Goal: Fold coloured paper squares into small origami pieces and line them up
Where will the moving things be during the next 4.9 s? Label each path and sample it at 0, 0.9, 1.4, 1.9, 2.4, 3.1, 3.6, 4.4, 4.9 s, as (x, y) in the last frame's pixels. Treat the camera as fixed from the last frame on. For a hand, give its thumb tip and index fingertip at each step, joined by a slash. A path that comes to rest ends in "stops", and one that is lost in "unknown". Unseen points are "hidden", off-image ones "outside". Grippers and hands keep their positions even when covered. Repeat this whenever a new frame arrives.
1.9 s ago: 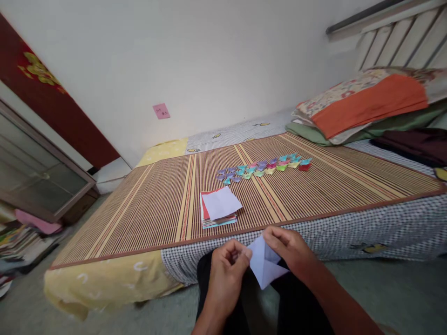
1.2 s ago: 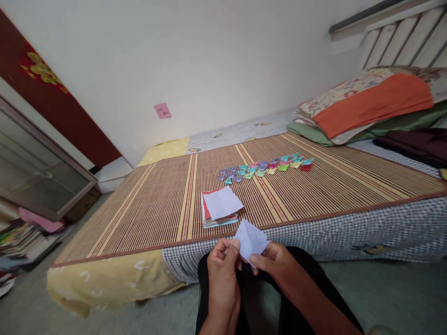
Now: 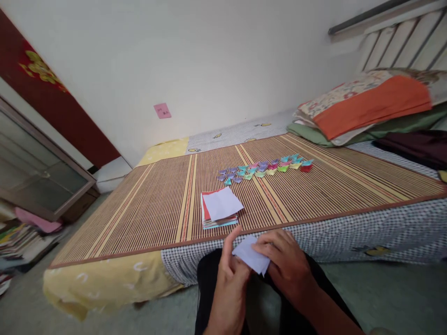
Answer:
lavender folded origami paper: (252, 254) (249, 244) (247, 247) (246, 250) (249, 255) (254, 262) (255, 264) (254, 264) (251, 258)
left hand: (251, 256)/(240, 232) (249, 255)/(248, 249) (244, 248)/(243, 253) (247, 248)/(238, 238) (252, 254)/(244, 243) (260, 256)/(253, 265) (263, 256)/(254, 267) (257, 256)/(252, 269) (253, 253)/(249, 265)
right hand: (266, 249)/(252, 250) (258, 246)/(260, 258) (255, 250)/(259, 265) (254, 250)/(263, 264) (252, 255)/(261, 265) (257, 253)/(255, 256) (261, 255)/(259, 262) (255, 257)/(257, 259) (254, 259)/(262, 274)

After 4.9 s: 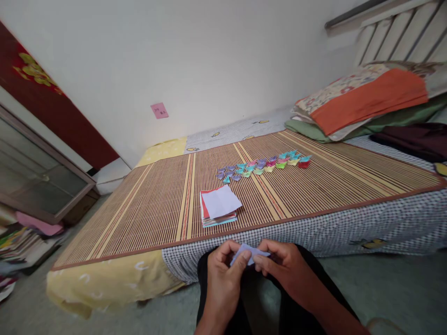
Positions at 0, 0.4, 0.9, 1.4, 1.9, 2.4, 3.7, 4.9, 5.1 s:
lavender folded origami paper: (249, 254) (252, 255) (257, 259) (251, 250) (248, 251) (249, 249) (247, 255) (255, 252) (259, 252)
left hand: (251, 249)/(248, 261) (252, 250)/(249, 262) (253, 247)/(244, 261) (245, 244)/(241, 259) (241, 243)/(237, 260) (244, 245)/(242, 257) (239, 241)/(251, 258) (252, 258)/(252, 237) (251, 261)/(258, 240)
right hand: (252, 254)/(260, 269) (262, 254)/(261, 263) (263, 250)/(272, 265) (243, 273)/(250, 278) (244, 274)/(253, 289) (255, 252)/(259, 260) (261, 253)/(249, 251) (263, 250)/(260, 253) (264, 251)/(261, 251)

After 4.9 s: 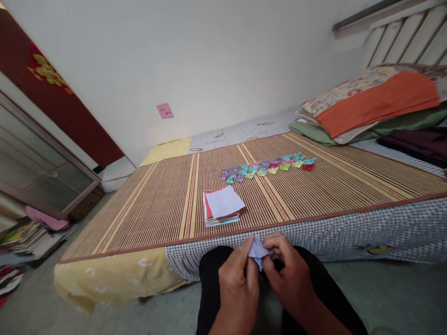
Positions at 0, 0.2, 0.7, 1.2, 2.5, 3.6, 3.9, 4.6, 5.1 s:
lavender folded origami paper: (258, 251) (262, 251) (265, 257) (252, 253) (264, 266) (264, 266) (264, 268) (264, 269) (263, 265)
left hand: (255, 258)/(255, 237) (254, 260)/(261, 240) (258, 258)/(262, 248) (250, 248)/(242, 245) (258, 256)/(258, 261) (257, 257)/(257, 265) (256, 256)/(255, 266) (257, 254)/(254, 265) (270, 262)/(257, 261)
right hand: (266, 250)/(263, 252) (267, 251)/(264, 251) (274, 254)/(265, 251) (268, 254)/(258, 240) (259, 252)/(259, 257) (256, 259)/(255, 259) (257, 261)/(254, 260) (254, 258)/(254, 262) (258, 247)/(260, 257)

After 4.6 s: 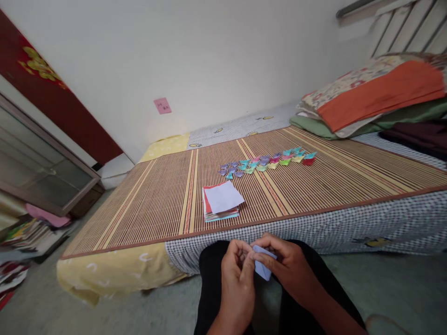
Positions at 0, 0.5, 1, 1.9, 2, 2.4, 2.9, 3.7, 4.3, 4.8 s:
lavender folded origami paper: (263, 262) (261, 259) (261, 255) (252, 253) (253, 253) (254, 254) (254, 252) (255, 255) stops
left hand: (255, 248)/(253, 259) (269, 256)/(256, 255) (272, 259)/(275, 271) (256, 250)/(260, 257) (254, 248)/(259, 259) (248, 244)/(253, 265) (252, 251)/(253, 251) (254, 255)/(257, 255) (247, 248)/(245, 257) (252, 257)/(254, 258)
right hand: (253, 252)/(253, 256) (257, 241)/(259, 251) (258, 239)/(259, 250) (262, 240)/(255, 239) (261, 244)/(257, 249) (259, 246)/(265, 259) (262, 245)/(261, 245) (260, 249)/(260, 255) (257, 248)/(262, 257) (257, 251)/(256, 257)

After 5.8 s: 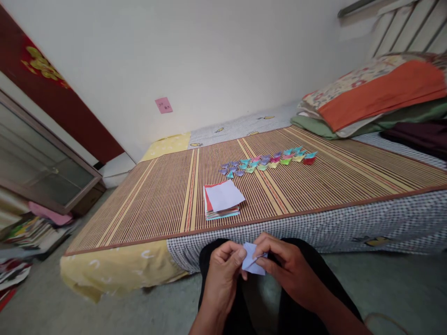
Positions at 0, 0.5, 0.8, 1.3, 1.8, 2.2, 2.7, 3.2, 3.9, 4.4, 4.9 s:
lavender folded origami paper: (254, 259) (254, 261) (252, 257) (253, 260) (256, 262) (253, 257) (254, 259) (257, 266) (257, 259) (260, 261) (259, 266)
left hand: (247, 248)/(245, 258) (249, 249)/(245, 257) (249, 247)/(246, 257) (248, 248)/(248, 263) (252, 250)/(250, 262) (248, 245)/(246, 260) (248, 245)/(246, 260) (252, 249)/(249, 265) (256, 250)/(253, 268) (261, 252)/(259, 268) (259, 251)/(259, 270)
right hand: (257, 257)/(257, 264) (255, 258)/(257, 268) (254, 251)/(259, 259) (254, 252)/(259, 262) (254, 253)/(257, 260) (253, 249)/(256, 256) (251, 256)/(257, 270) (251, 253)/(254, 259) (254, 245)/(259, 252) (256, 244)/(259, 250) (254, 242)/(260, 255)

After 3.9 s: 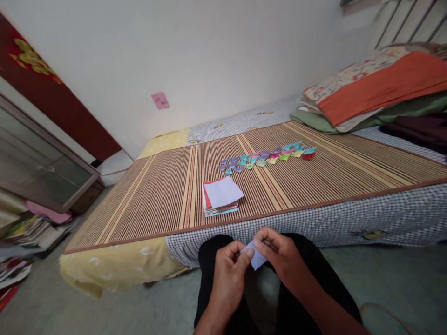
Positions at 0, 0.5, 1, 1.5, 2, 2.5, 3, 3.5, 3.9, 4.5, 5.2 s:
lavender folded origami paper: (256, 255) (258, 257) (258, 261) (248, 252) (256, 250) (246, 238) (246, 243) (247, 241) (246, 247) (245, 248) (248, 251)
left hand: (254, 246)/(251, 263) (260, 248)/(258, 264) (258, 247)/(258, 266) (242, 239)/(244, 261) (254, 247)/(249, 257) (252, 243)/(254, 243) (240, 245)/(248, 240) (234, 242)/(234, 227) (237, 239)/(236, 237) (234, 236)/(243, 241) (242, 239)/(249, 234)
right hand: (253, 241)/(257, 248) (254, 240)/(258, 246) (252, 238)/(258, 251) (252, 243)/(261, 260) (254, 236)/(258, 245) (255, 239)/(256, 247) (256, 241)/(251, 231) (262, 242)/(253, 243) (261, 245)/(250, 246) (261, 244)/(249, 245) (256, 241)/(251, 244)

